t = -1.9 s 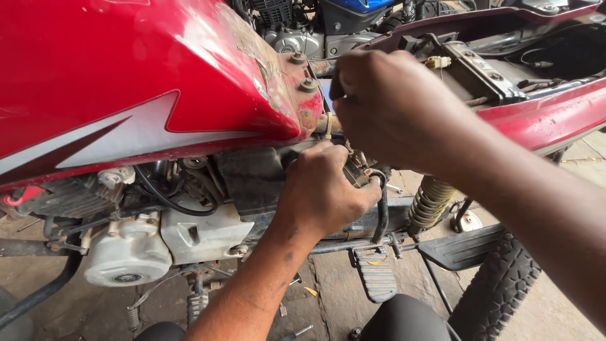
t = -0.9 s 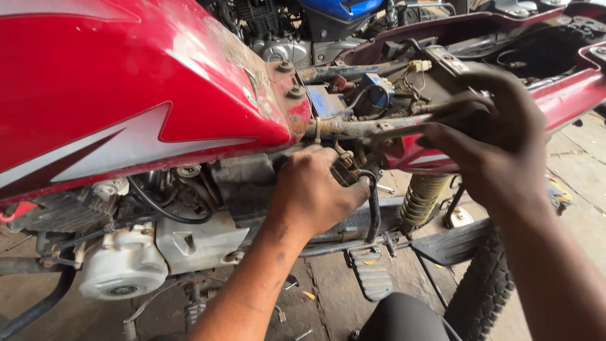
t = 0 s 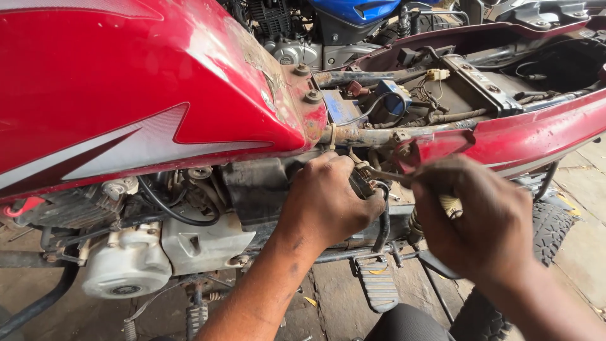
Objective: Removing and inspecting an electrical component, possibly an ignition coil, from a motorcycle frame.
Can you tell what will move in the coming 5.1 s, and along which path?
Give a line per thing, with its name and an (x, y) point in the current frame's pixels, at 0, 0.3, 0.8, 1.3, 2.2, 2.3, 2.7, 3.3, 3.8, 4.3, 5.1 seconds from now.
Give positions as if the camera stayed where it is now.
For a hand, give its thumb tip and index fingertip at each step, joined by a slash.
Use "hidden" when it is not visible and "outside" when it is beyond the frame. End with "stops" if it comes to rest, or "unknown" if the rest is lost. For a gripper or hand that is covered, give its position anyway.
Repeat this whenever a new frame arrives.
small steel open-ended wrench: (390, 176) (387, 192) (388, 172) (390, 151) (383, 156) (416, 167) (391, 183) (399, 196) (385, 157) (392, 163) (382, 156)
old round starter relay with copper terminals and blue plug: (362, 180) (359, 179) (359, 184) (359, 185) (363, 182) (364, 187) (364, 183) (359, 185) (357, 186) (362, 194) (369, 189)
dusty rubber relay holder sleeve: (358, 185) (355, 184) (355, 187) (356, 187) (357, 185) (359, 190) (359, 187) (355, 189) (354, 189) (360, 196) (365, 195)
left hand: (379, 191)/(353, 183) (375, 192)/(352, 182) (382, 195)/(357, 185) (375, 201)/(356, 184) (386, 198)/(361, 182) (387, 198)/(359, 180) (387, 195)/(361, 180) (381, 199)/(357, 184) (371, 201)/(356, 180) (368, 205)/(356, 188) (378, 205)/(355, 183)
right hand: (418, 184)/(421, 177) (406, 219)/(406, 207) (445, 228)/(442, 222) (367, 169)/(359, 175) (388, 169)/(387, 173) (420, 182)/(418, 177) (410, 205)/(406, 204) (409, 217)/(409, 214) (361, 168)/(355, 176) (366, 175)/(362, 181) (373, 166)/(373, 175)

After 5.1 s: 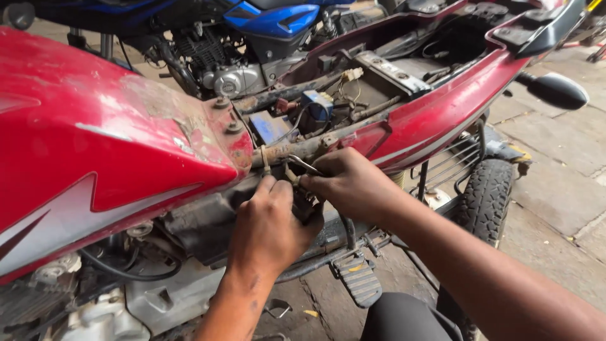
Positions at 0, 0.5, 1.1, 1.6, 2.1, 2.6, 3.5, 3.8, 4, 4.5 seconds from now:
small steel open-ended wrench: (308, 167) (284, 170) (281, 166) (291, 160) (287, 162) (296, 168) (325, 180) (294, 191) (289, 190) (293, 188)
old round starter relay with copper terminals and blue plug: (304, 201) (301, 206) (297, 212) (297, 207) (290, 204) (291, 204) (290, 205) (291, 205) (290, 205) (283, 204)
dusty rubber relay holder sleeve: (302, 207) (299, 212) (295, 217) (296, 213) (288, 210) (289, 210) (286, 213) (288, 212) (288, 212) (280, 211)
left hand: (316, 213)/(290, 199) (315, 206)/(288, 192) (317, 209)/(286, 197) (313, 207)/(286, 193) (314, 206)/(275, 179) (308, 205)/(278, 188) (305, 203)/(278, 178) (304, 199)/(279, 179) (304, 201)/(279, 176) (303, 204)/(277, 176)
right hand: (300, 179)/(306, 186) (286, 178)/(306, 185) (281, 174)/(307, 184) (282, 175)/(306, 186) (282, 172)/(306, 181) (283, 184)/(309, 197) (326, 195)/(314, 174) (320, 209)/(304, 195) (316, 223)/(321, 216) (331, 209)/(299, 178)

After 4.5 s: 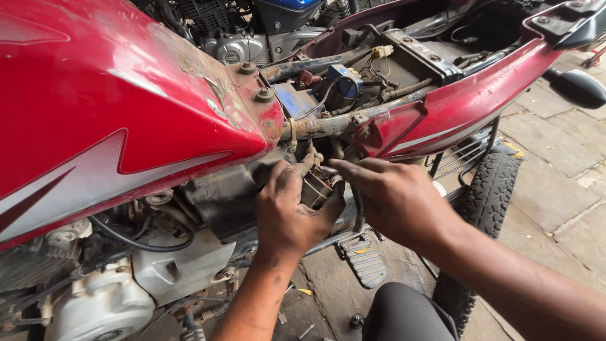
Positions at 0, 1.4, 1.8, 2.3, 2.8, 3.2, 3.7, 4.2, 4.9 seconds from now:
small steel open-ended wrench: (327, 170) (327, 168) (345, 145) (329, 143) (328, 144) (334, 145) (324, 144) (330, 145) (330, 145)
right hand: (366, 194)/(334, 159) (356, 179)/(354, 174) (341, 167)/(349, 171) (312, 161)/(325, 174) (311, 160)/(325, 176) (317, 162)/(321, 176) (315, 159)/(328, 178) (317, 161)/(323, 174) (320, 163)/(317, 173)

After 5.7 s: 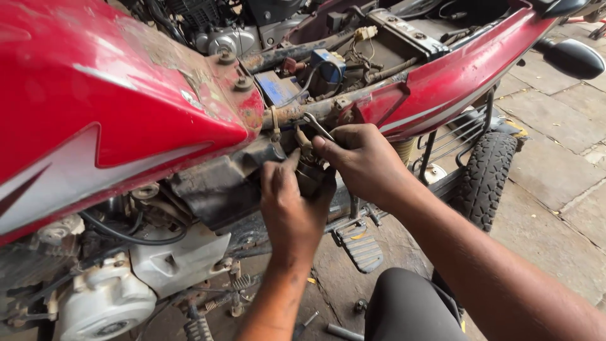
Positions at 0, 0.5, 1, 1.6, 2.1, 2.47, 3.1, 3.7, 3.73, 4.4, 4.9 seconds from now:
small steel open-ended wrench: (320, 129) (308, 132) (311, 124) (393, 235) (392, 320) outside outside stops
old round starter relay with copper terminals and blue plug: (310, 172) (317, 176) (319, 210) (312, 281) (329, 337) outside (337, 320) (338, 293) (338, 293) (344, 296) (345, 298)
dusty rubber relay holder sleeve: (307, 181) (316, 182) (314, 218) (299, 286) hidden hidden hidden (333, 292) (334, 293) (341, 296) (342, 299)
left hand: (331, 177)/(300, 148) (336, 180)/(307, 158) (342, 203)/(311, 185) (353, 287)/(310, 247) (344, 324)/(341, 313) outside outside (342, 304)/(327, 281) (341, 304)/(331, 283) (345, 313)/(335, 282) (340, 310)/(339, 285)
right hand: (314, 142)/(325, 158) (308, 146)/(325, 156) (311, 140)/(332, 149) (390, 245)/(392, 260) (398, 315)/(395, 307) outside outside/(342, 334) (343, 317)/(337, 305) (343, 316)/(338, 306) (347, 299)/(347, 307) (346, 307)/(350, 313)

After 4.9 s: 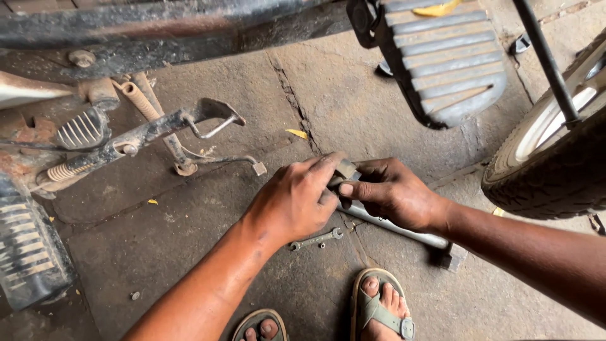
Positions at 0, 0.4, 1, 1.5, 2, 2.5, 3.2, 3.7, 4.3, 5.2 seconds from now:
old round starter relay with copper terminals and blue plug: (345, 173) (351, 172) (356, 183) (358, 191) (341, 178) (308, 190) (302, 258) (312, 143) (340, 141) (330, 140)
dusty rubber relay holder sleeve: (339, 173) (343, 173) (334, 190) (341, 199) (336, 188) (325, 183) (293, 194) (280, 166) (281, 177) (283, 172)
new black starter relay: (374, 184) (374, 184) (374, 184) (374, 184) (374, 184) (374, 184) (374, 184) (374, 184) (374, 184) (350, 172)
left hand: (331, 191)/(339, 148) (332, 194)/(339, 145) (337, 199)/(346, 178) (333, 183)/(335, 189) (342, 183)/(332, 170) (335, 199)/(320, 158) (289, 193)/(311, 193) (256, 125)/(299, 146) (270, 148)/(301, 157) (272, 148)/(291, 160)
right hand: (343, 188)/(346, 197) (342, 186)/(347, 199) (344, 207)/(339, 188) (339, 218)/(340, 181) (353, 180)/(346, 175) (339, 175)/(332, 171) (331, 258)/(332, 232) (337, 150)/(339, 148) (352, 151)/(359, 138) (358, 181)/(361, 162)

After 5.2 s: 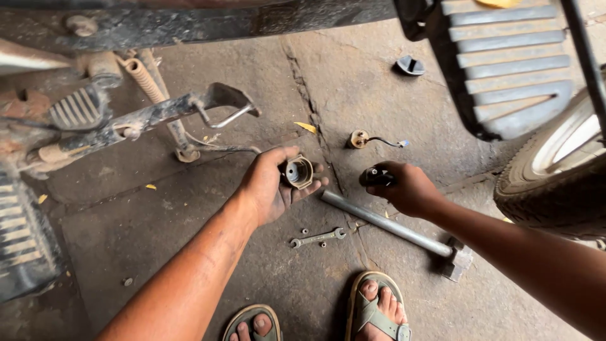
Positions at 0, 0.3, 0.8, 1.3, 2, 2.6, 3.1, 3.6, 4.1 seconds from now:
dusty rubber relay holder sleeve: (298, 172) (298, 180) (306, 188) (312, 195) (320, 188) (327, 211) (323, 195) (321, 197) (317, 213)
new black starter relay: (375, 177) (348, 187) (323, 193) (329, 195) (333, 189) (343, 210) (350, 195) (348, 197) (345, 209)
left hand: (290, 147)/(307, 161) (290, 158)/(304, 165) (301, 166)/(316, 174) (309, 171)/(323, 179) (305, 137)/(334, 184) (323, 166)/(326, 219) (296, 122)/(348, 152) (303, 114)/(366, 149) (312, 134)/(363, 163)
right hand: (370, 189)/(372, 170) (352, 200)/(343, 184) (336, 208)/(326, 187) (331, 213)/(332, 180) (344, 197)/(343, 171) (340, 228)/(344, 201) (353, 196)/(343, 172) (350, 205)/(335, 191) (334, 242)/(323, 189)

